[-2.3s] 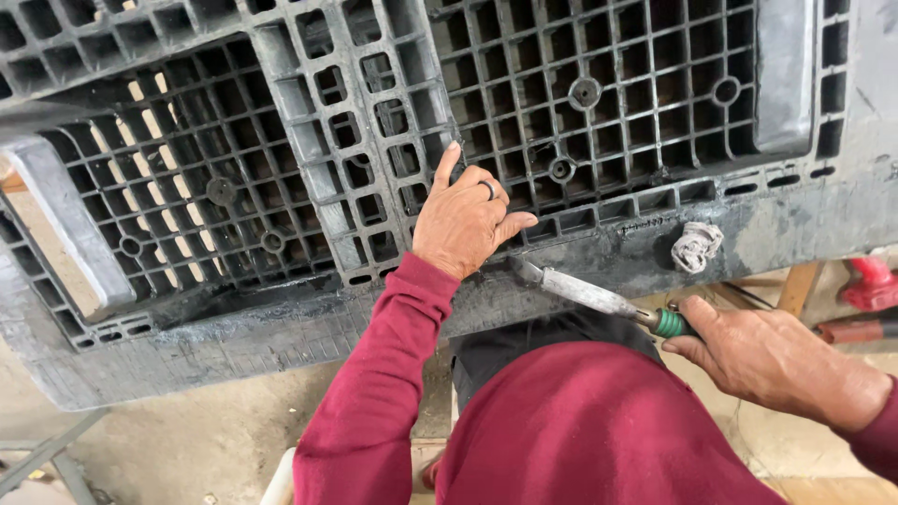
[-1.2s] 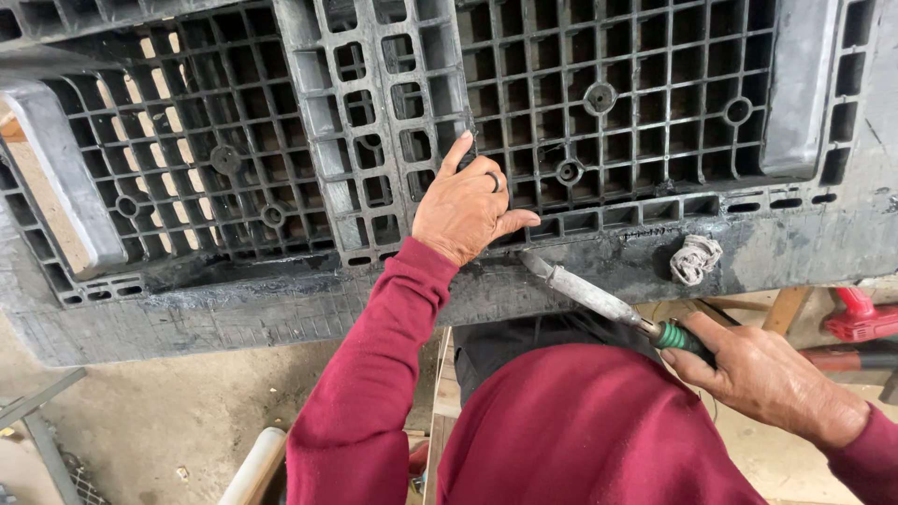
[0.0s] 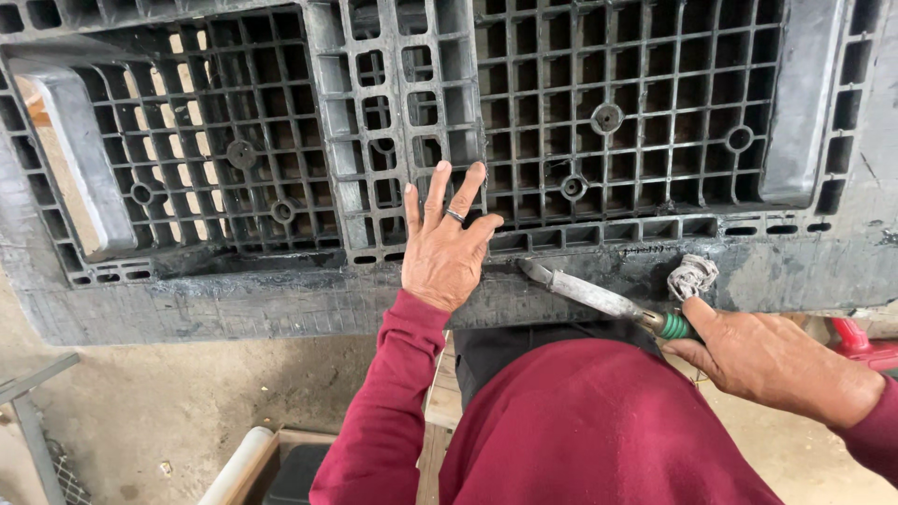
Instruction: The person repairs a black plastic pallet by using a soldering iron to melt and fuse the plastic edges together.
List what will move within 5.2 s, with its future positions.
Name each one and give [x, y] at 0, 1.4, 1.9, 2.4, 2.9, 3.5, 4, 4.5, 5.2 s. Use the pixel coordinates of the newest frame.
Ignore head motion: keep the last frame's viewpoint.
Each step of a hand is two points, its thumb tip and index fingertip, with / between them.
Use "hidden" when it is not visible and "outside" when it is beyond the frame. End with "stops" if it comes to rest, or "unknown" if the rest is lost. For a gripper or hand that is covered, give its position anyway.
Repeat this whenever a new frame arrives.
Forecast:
green-handled soldering iron: [620, 306] [604, 315] [605, 308] [605, 315] [614, 314] [624, 299] [624, 292] [617, 300] [622, 317]
right hand: [677, 349]/[699, 318] [652, 360]/[679, 335] [652, 351]/[685, 333] [646, 361]/[676, 345] [652, 359]/[682, 343] [678, 343]/[713, 316] [680, 338]/[714, 308] [668, 343]/[697, 316] [659, 363]/[685, 344]

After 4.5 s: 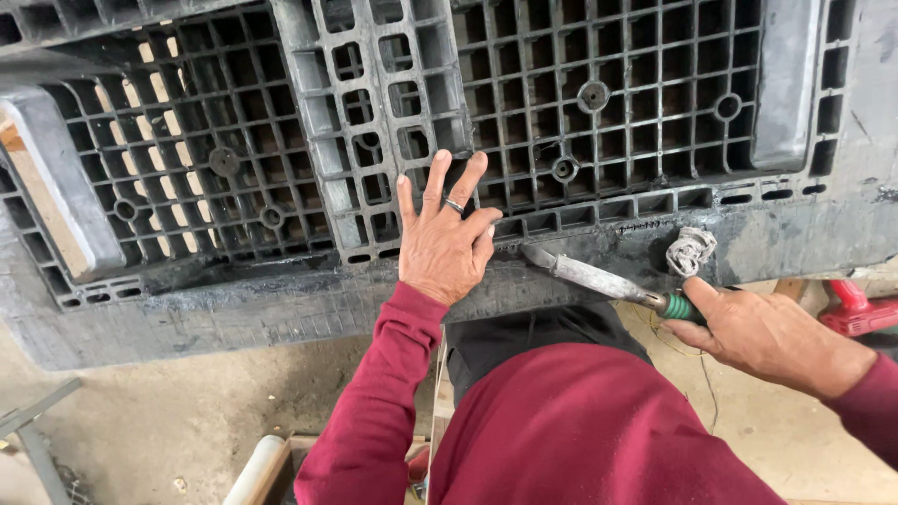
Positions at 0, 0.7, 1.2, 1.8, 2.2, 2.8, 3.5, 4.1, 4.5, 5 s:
green-handled soldering iron: [622, 288] [627, 304] [641, 295] [643, 288] [636, 290] [634, 301] [638, 288] [640, 279] [634, 282] [634, 293]
left hand: [486, 231]/[491, 224] [492, 232]/[492, 228] [497, 233]/[494, 230] [496, 230]/[493, 231] [496, 231]/[490, 231] [492, 229]/[487, 227] [493, 227]/[483, 232] [490, 226]/[482, 229] [493, 224]/[484, 226] [507, 212]/[507, 202]
right hand: [675, 327]/[701, 299] [668, 347]/[691, 327] [696, 338]/[729, 310] [695, 330]/[731, 300] [689, 331]/[718, 301] [675, 345]/[699, 319] [689, 328]/[720, 297] [690, 313]/[728, 288] [684, 319]/[714, 294] [672, 338]/[698, 315]

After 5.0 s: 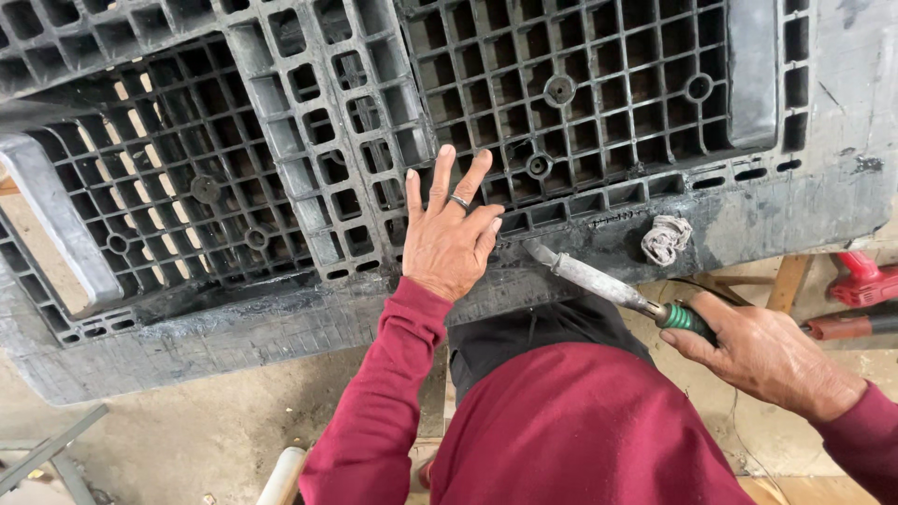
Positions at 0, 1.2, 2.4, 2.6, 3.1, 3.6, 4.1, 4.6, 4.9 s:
green-handled soldering iron: [626, 295] [631, 273] [621, 295] [625, 292] [639, 282] [642, 277] [637, 277] [642, 289] [638, 287]
left hand: [496, 224]/[496, 214] [493, 220]/[482, 230] [495, 223]/[485, 227] [495, 223]/[489, 225] [530, 322]/[493, 194] [539, 311]/[502, 198] [538, 308]/[503, 196] stops
right hand: [666, 337]/[689, 313] [686, 311]/[723, 280] [660, 337]/[685, 312] [666, 331]/[693, 310] [689, 324]/[726, 293] [689, 319]/[725, 291] [685, 316]/[720, 288] [679, 329]/[710, 314] [679, 329]/[711, 311]

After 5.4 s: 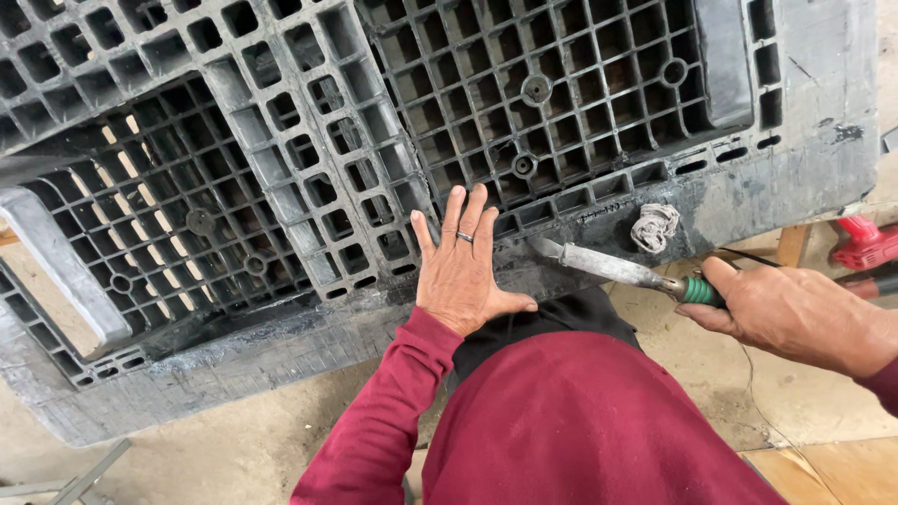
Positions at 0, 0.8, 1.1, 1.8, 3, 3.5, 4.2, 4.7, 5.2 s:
green-handled soldering iron: [640, 275] [624, 284] [610, 285] [590, 300] [607, 263] [608, 264] [617, 289] [614, 282] [623, 270]
left hand: [535, 308]/[487, 207] [524, 305]/[484, 203] [519, 303]/[476, 201] [506, 308]/[473, 181] [514, 291]/[477, 177] [516, 291]/[477, 180] [492, 201]/[493, 168] [503, 186]/[495, 191] [503, 192]/[493, 197]
right hand: [691, 315]/[725, 282] [668, 323]/[716, 304] [655, 327]/[701, 312] [619, 352]/[646, 338] [650, 303]/[700, 290] [654, 305]/[706, 290] [652, 336]/[679, 323] [648, 326]/[677, 310] [671, 315]/[722, 298]

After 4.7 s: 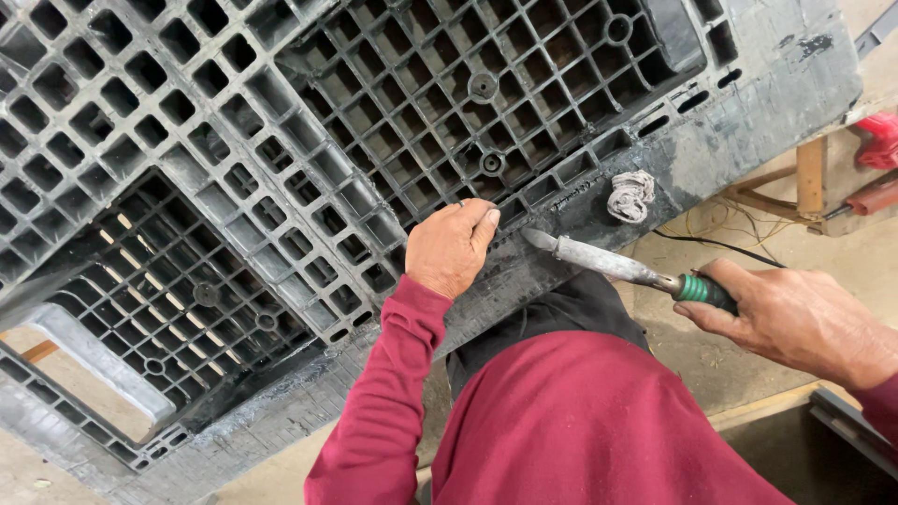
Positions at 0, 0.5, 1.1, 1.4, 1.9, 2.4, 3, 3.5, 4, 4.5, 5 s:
green-handled soldering iron: [637, 272] [645, 256] [645, 248] [647, 249] [644, 259] [651, 279] [649, 269] [658, 243] [659, 242] [649, 249] [647, 278]
left hand: [495, 213]/[490, 218] [497, 219]/[490, 225] [496, 222]/[490, 227] [497, 223]/[489, 230] [495, 224]/[489, 233] [495, 226]/[491, 230] [493, 228]/[490, 234] [489, 228]/[482, 236] [487, 230]/[481, 240] [488, 234]/[480, 245] [481, 246]/[475, 225]
right hand: [683, 312]/[712, 285] [707, 292]/[758, 262] [704, 277]/[757, 243] [707, 277]/[762, 244] [702, 289]/[753, 255] [695, 323]/[721, 294] [702, 306]/[752, 272] [727, 272]/[784, 233] [724, 267]/[779, 225] [712, 275]/[758, 232] [698, 322]/[714, 287]

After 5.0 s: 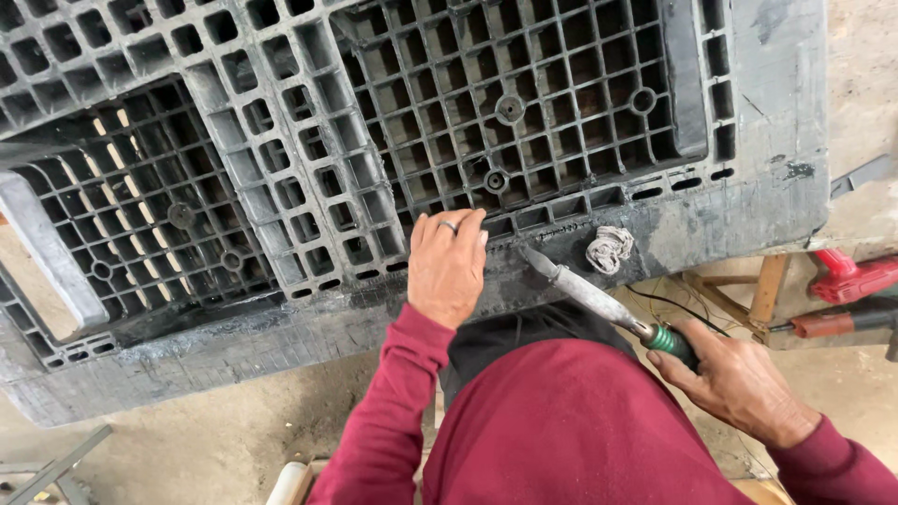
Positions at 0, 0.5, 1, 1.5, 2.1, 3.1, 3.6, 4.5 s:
green-handled soldering iron: [617, 311] [620, 305] [636, 293] [639, 280] [641, 270] [670, 239] [676, 221] [693, 217]
left hand: [487, 240]/[486, 220] [490, 242]/[486, 215] [492, 241]/[490, 220] [491, 236]/[488, 216] [495, 221]/[487, 194] [496, 201]/[491, 182] [499, 199]/[494, 180] [665, 272]/[616, 260]
right hand: [652, 359]/[671, 332] [659, 356]/[673, 328] [684, 334]/[710, 303] [697, 321]/[708, 276] [699, 310]/[705, 264] [737, 279]/[734, 231] [755, 252]/[753, 199] [771, 233]/[755, 183]

